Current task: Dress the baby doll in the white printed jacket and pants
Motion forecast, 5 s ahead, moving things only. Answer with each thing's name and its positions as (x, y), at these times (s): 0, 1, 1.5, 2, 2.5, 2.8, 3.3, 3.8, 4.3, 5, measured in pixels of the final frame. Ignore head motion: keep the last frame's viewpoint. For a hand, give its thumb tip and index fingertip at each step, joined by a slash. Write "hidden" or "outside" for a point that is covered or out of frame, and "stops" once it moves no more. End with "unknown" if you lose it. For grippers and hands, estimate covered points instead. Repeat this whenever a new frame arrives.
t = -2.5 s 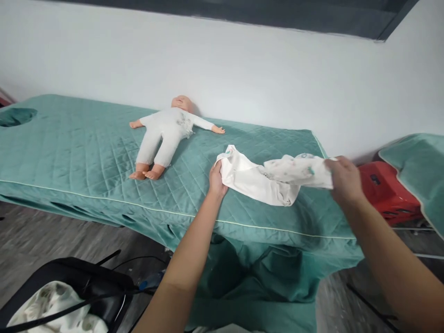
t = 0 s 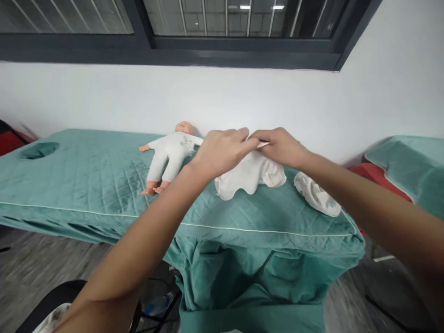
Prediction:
white printed baby jacket: (248, 172) (259, 189) (247, 203) (245, 203) (243, 188) (245, 177) (244, 174) (245, 175) (244, 170) (245, 170)
left hand: (230, 136)/(237, 141) (206, 157)/(210, 157) (232, 186)/(234, 183) (237, 182)/(231, 172) (236, 171)/(231, 160) (237, 162)/(233, 153) (237, 157)/(231, 152) (239, 165)/(232, 159) (230, 176)/(228, 167) (194, 157)/(194, 155)
right hand: (255, 146)/(249, 148) (313, 161)/(306, 161) (261, 186)/(257, 181) (245, 182)/(254, 174) (247, 174)/(253, 164) (249, 163)/(256, 154) (245, 158)/(253, 153) (243, 165)/(251, 158) (247, 187)/(251, 176) (222, 159)/(218, 154)

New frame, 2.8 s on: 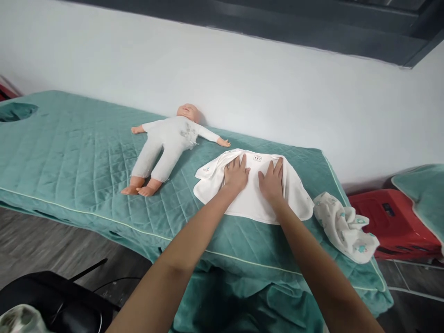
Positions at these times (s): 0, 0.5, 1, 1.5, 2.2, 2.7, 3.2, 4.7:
white printed baby jacket: (253, 188) (252, 181) (254, 184) (255, 180) (255, 179) (255, 177) (247, 181) (253, 180)
left hand: (248, 168)/(244, 155) (247, 161)/(241, 153) (249, 171)/(240, 161) (237, 185)/(236, 173) (196, 153)/(196, 149) (214, 165)/(208, 168) (207, 163)/(202, 165) (207, 163)/(202, 166)
right hand: (261, 172)/(272, 162) (257, 164)/(267, 158) (253, 172)/(263, 164) (255, 202)/(261, 187) (229, 161)/(225, 153) (231, 161)/(230, 153) (275, 162)/(274, 158) (286, 174)/(284, 177)

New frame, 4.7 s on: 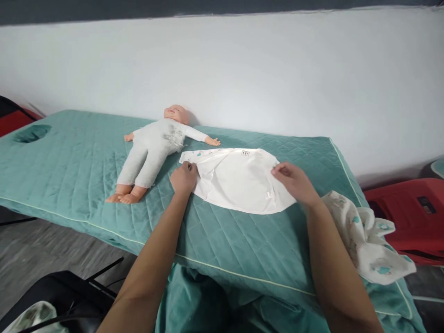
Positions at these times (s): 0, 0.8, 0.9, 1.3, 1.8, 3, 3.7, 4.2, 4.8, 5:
right hand: (275, 172)/(275, 174) (317, 174)/(313, 162) (319, 175)/(315, 160) (289, 174)/(284, 167) (242, 179)/(246, 177) (275, 165)/(273, 160) (241, 181)/(243, 170) (248, 175)/(258, 164) (252, 174)/(260, 162) (253, 174)/(261, 161)

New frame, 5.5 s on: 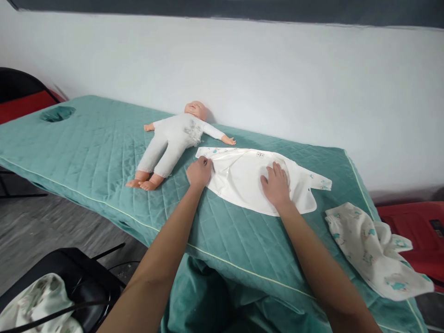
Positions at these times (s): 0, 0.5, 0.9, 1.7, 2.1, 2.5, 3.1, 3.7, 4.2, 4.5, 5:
white printed baby jacket: (251, 180) (259, 178) (256, 177) (261, 178) (258, 180) (258, 180) (258, 180) (252, 179) (254, 184) stops
baby doll with white cloth body: (180, 131) (180, 131) (180, 131) (180, 131) (180, 131) (180, 131) (180, 131) (180, 131) (180, 131) (184, 135) (195, 131)
left hand: (209, 161)/(207, 164) (209, 161)/(207, 164) (209, 161)/(207, 164) (208, 162)/(207, 164) (208, 161)/(207, 164) (209, 161)/(207, 164) (209, 161)/(207, 164) (208, 162)/(207, 164) (162, 144)/(160, 137) unknown
right hand: (264, 177)/(266, 169) (241, 176)/(241, 165) (231, 165)/(233, 155) (225, 176)/(230, 163) (223, 194)/(224, 180) (222, 199)/(224, 183) (223, 198)/(224, 182) (257, 171)/(266, 163) (211, 132)/(215, 125) (192, 109)/(199, 111) (198, 101)/(214, 107)

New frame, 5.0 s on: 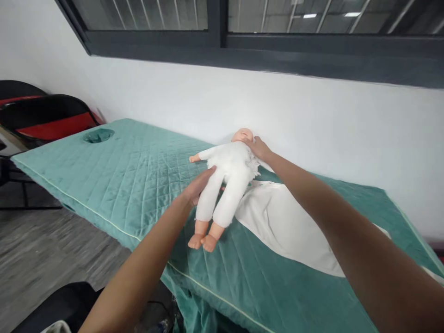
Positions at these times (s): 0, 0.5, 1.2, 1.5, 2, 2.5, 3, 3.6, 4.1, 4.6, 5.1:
white printed baby jacket: (295, 225) (295, 225) (265, 223) (259, 219) (273, 217) (277, 218) (276, 219) (278, 218) (274, 215) (270, 214) (280, 195)
baby doll with white cloth body: (233, 163) (304, 200) (302, 209) (299, 207) (322, 214) (324, 217) (322, 216) (324, 218) (317, 210) (314, 208) (301, 203)
left hand: (217, 166)/(223, 175) (307, 214)/(298, 205) (274, 201)/(275, 194) (266, 195)/(267, 193) (259, 189)/(260, 190) (255, 188)/(254, 187) (254, 189)/(255, 189) (266, 188)/(265, 190) (261, 189)/(251, 189) (258, 195)/(251, 201) (294, 187)/(294, 190)
right hand: (242, 138)/(252, 141) (318, 167)/(324, 168) (285, 180)/(287, 175) (266, 186)/(269, 179) (279, 190)/(285, 184) (280, 195)/(285, 191) (279, 196)/(283, 192) (294, 187)/(295, 180) (353, 206)/(350, 204) (347, 203)/(345, 196) (326, 202)/(327, 191)

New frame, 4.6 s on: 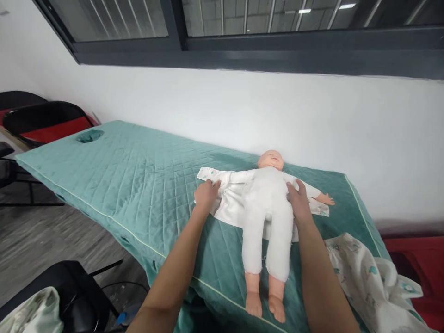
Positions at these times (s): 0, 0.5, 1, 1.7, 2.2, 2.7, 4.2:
white printed baby jacket: (234, 199) (240, 180) (243, 174) (244, 185) (278, 204) (246, 184) (263, 194)
baby doll with white cloth body: (269, 191) (256, 186) (255, 187) (254, 188) (258, 185) (251, 186) (251, 191)
left hand: (218, 181)/(213, 187) (243, 171)/(245, 174) (252, 184)/(257, 182) (245, 207)/(245, 203) (259, 193)/(256, 200) (303, 192)/(302, 191) (271, 176)/(270, 175)
right hand: (287, 183)/(295, 179) (270, 183)/(281, 175) (264, 185)/(276, 177) (277, 191)/(277, 187) (295, 198)/(298, 202) (301, 200)/(300, 205) (272, 180)/(273, 175)

